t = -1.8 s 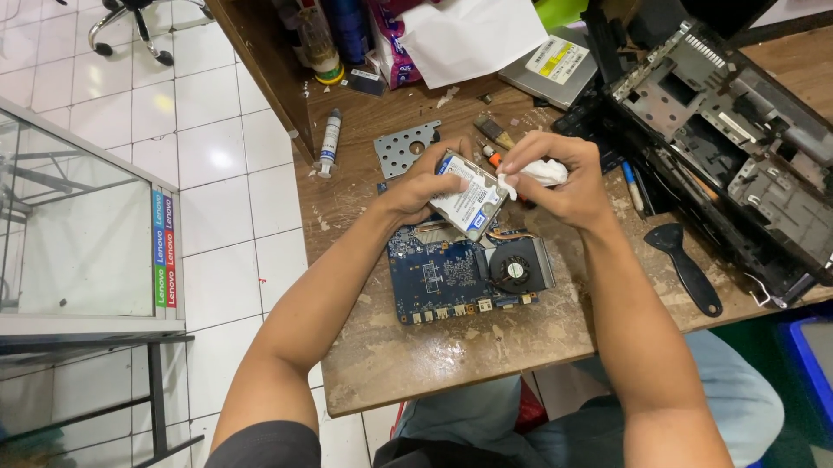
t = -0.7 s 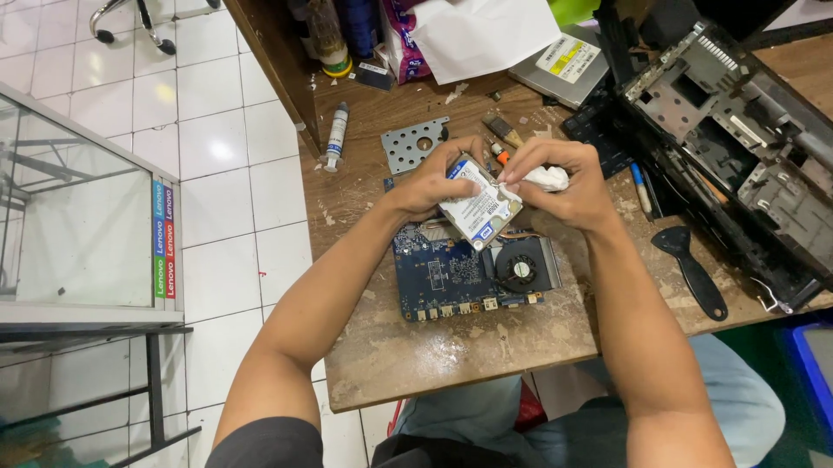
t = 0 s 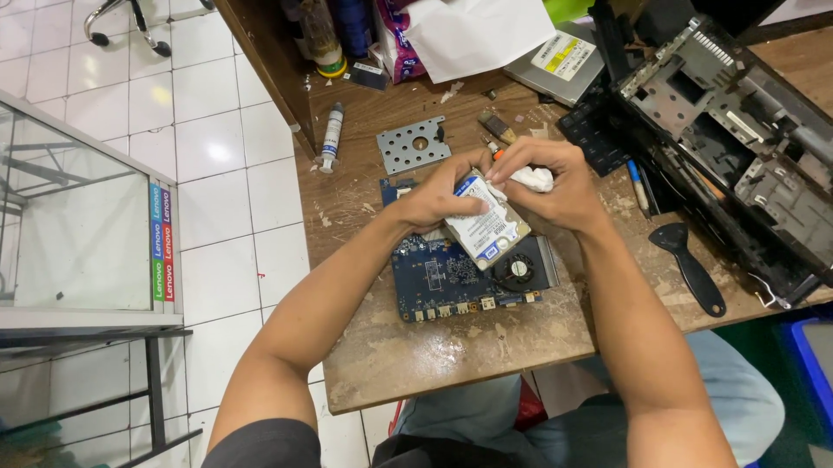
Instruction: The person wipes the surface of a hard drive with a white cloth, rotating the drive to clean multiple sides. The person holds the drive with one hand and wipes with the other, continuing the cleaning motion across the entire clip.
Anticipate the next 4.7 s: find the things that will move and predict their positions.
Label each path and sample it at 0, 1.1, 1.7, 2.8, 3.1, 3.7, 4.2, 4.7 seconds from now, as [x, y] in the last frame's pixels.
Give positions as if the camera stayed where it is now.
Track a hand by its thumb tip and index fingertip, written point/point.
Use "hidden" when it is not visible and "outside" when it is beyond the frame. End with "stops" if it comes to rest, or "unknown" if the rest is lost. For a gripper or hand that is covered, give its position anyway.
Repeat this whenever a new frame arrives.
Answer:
hard drive with white and blue label: [484, 220] [467, 165] [467, 165] [464, 159] [454, 144] [468, 167] [469, 166] [475, 180]
crumpled white cloth: [530, 179] [537, 173] [536, 175] [530, 178] [520, 185] [539, 175] [540, 172] [547, 163]
left hand: [490, 208]/[490, 182] [463, 148]/[456, 142] [465, 150]/[458, 146] [460, 145]/[455, 139] [449, 131]/[440, 133] [466, 152]/[459, 148] [466, 149]/[459, 143] [476, 168]/[471, 158]
right hand: [488, 183]/[492, 183] [503, 154]/[505, 158] [504, 154]/[505, 162] [499, 156]/[500, 166] [486, 167]/[488, 177] [505, 152]/[508, 163] [508, 149]/[508, 159] [517, 137]/[518, 149]

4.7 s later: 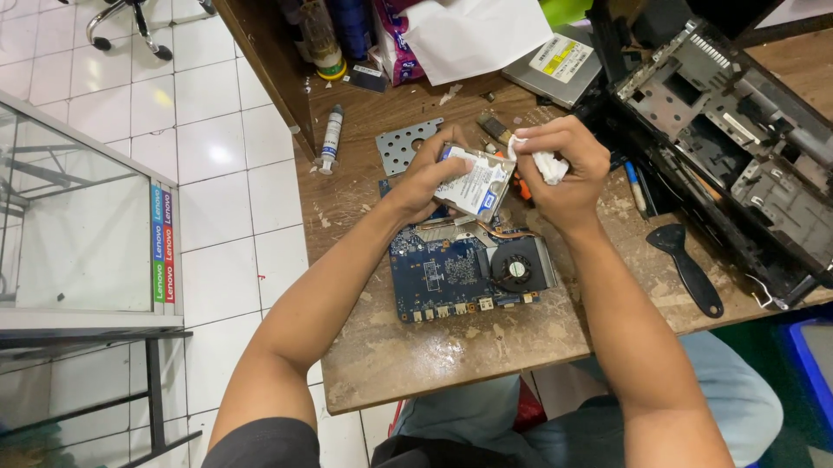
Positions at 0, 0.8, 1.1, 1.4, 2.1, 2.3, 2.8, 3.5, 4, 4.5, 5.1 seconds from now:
hard drive with white and blue label: [472, 181] [461, 153] [456, 148] [462, 158] [467, 168] [468, 175] [471, 181] [460, 150] [459, 125] [465, 128] [458, 153]
crumpled white cloth: [544, 164] [537, 170] [525, 181] [533, 176] [540, 173] [544, 169] [550, 165] [532, 177] [547, 133] [525, 119] [539, 142]
left hand: [473, 169]/[469, 159] [455, 139]/[447, 137] [449, 135]/[442, 134] [457, 143]/[451, 141] [464, 152]/[462, 148] [465, 156]/[461, 151] [469, 165]/[468, 157] [454, 135]/[446, 136] [445, 114]/[433, 126] [459, 129]/[450, 111] [451, 126]/[460, 122]
right hand: [513, 138]/[515, 150] [500, 152]/[508, 156] [487, 162]/[494, 169] [496, 158]/[502, 166] [502, 150]/[510, 162] [508, 144]/[515, 158] [515, 139]/[522, 156] [498, 160]/[504, 167] [542, 130]/[540, 115] [518, 139]/[537, 98] [531, 143]/[550, 132]

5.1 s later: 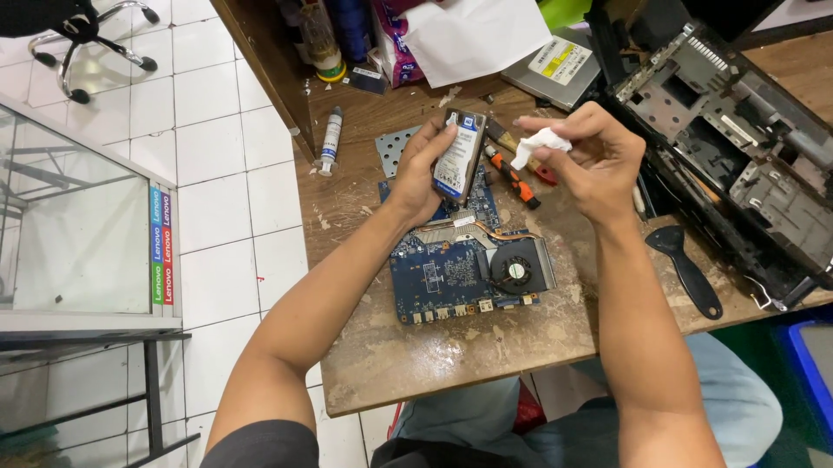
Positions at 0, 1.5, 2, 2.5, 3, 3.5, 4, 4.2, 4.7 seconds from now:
hard drive with white and blue label: [458, 155] [466, 172] [466, 172] [463, 160] [464, 172] [462, 176] stops
crumpled white cloth: [539, 144] [528, 164] [535, 165] [511, 160] [499, 172] [497, 174] [494, 174] [510, 159] [502, 167]
left hand: [451, 128]/[460, 124] [478, 150]/[469, 142] [476, 145]/[467, 141] [456, 129]/[459, 136] [468, 135]/[470, 141] [476, 143]/[469, 148] [482, 140]/[478, 150] stops
right hand: [531, 144]/[550, 133] [519, 164]/[521, 152] [524, 167]/[524, 154] [498, 158]/[504, 151] [484, 171]/[493, 168] [481, 177]/[487, 176] [479, 180]/[487, 179] [495, 160]/[505, 160] [488, 172]/[495, 170]

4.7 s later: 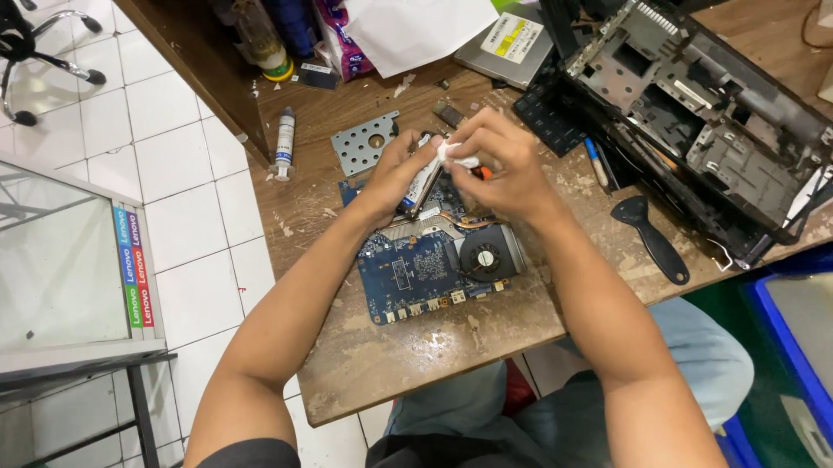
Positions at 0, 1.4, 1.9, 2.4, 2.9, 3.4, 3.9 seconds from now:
hard drive with white and blue label: [423, 174] [419, 159] [408, 152] [422, 174] [413, 153] [405, 143] [426, 159]
crumpled white cloth: [457, 156] [426, 186] [417, 201] [468, 141] [423, 197] [426, 190] [449, 161]
left hand: [438, 134]/[435, 146] [415, 121]/[421, 134] [402, 112]/[406, 130] [437, 142]/[438, 142] [407, 114]/[411, 127] [399, 110]/[406, 133] [421, 129]/[422, 127]
right hand: [444, 162]/[450, 159] [416, 192]/[421, 191] [408, 208]/[411, 208] [457, 137]/[464, 136] [412, 203]/[417, 202] [419, 195]/[427, 193] [433, 164]/[442, 161]

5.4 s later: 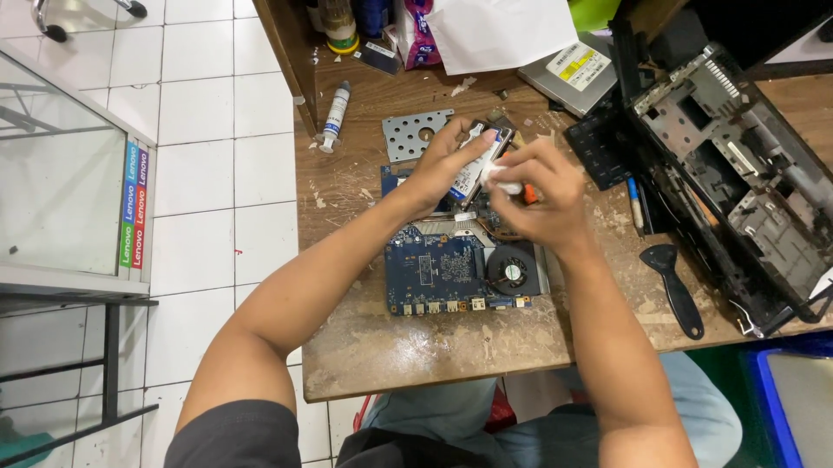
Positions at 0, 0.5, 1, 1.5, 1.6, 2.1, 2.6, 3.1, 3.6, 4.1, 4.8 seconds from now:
hard drive with white and blue label: [478, 164] [479, 177] [477, 129] [476, 136] [473, 136] [476, 140] [472, 137] [477, 144] [477, 168] [485, 188] [491, 179]
crumpled white cloth: [502, 179] [553, 141] [563, 138] [566, 138] [565, 138] [521, 163] [528, 163] [518, 168] [503, 174] [509, 162] [523, 154]
left hand: [489, 131]/[489, 132] [497, 141]/[497, 138] [477, 119]/[457, 114] [479, 117]/[463, 99] [478, 116]/[464, 104] [481, 119]/[466, 105] [476, 115]/[462, 106] [482, 128]/[460, 96] [474, 119]/[488, 122] [486, 139]/[503, 151] [461, 135]/[511, 145]
right hand: [484, 179]/[492, 180] [546, 137]/[553, 139] [562, 128]/[571, 129] [564, 126]/[577, 123] [563, 125]/[575, 122] [507, 153]/[513, 151] [517, 160]/[526, 157] [502, 157]/[510, 156] [489, 165]/[493, 160] [497, 157]/[500, 153] [514, 144]/[517, 139]

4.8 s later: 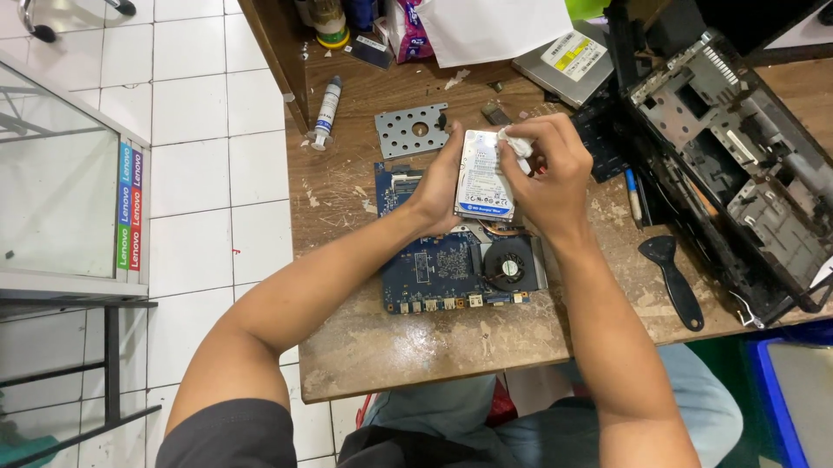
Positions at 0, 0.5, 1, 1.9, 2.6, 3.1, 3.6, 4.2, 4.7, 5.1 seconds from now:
hard drive with white and blue label: [485, 174] [478, 161] [477, 179] [478, 165] [479, 168] [474, 162] [476, 163] [474, 176] stops
crumpled white cloth: [517, 148] [530, 143] [500, 158] [532, 146] [522, 152] [494, 172] [500, 168] [489, 166] [489, 166] [504, 161]
left hand: [454, 130]/[505, 139] [451, 114]/[509, 114] [473, 136]/[506, 127] [438, 121]/[510, 115] [444, 127]/[510, 121] [435, 120]/[502, 112] [430, 118]/[498, 114] [456, 133]/[517, 133] [451, 129]/[514, 128] [447, 138]/[515, 136]
right hand: [508, 138]/[510, 133] [523, 132]/[528, 126] [485, 153]/[484, 150] [523, 132]/[523, 129] [509, 140]/[509, 136] [474, 164]/[474, 160] [486, 156]/[485, 153] [473, 164]/[477, 163] [476, 163]/[478, 161] [494, 152]/[496, 150]

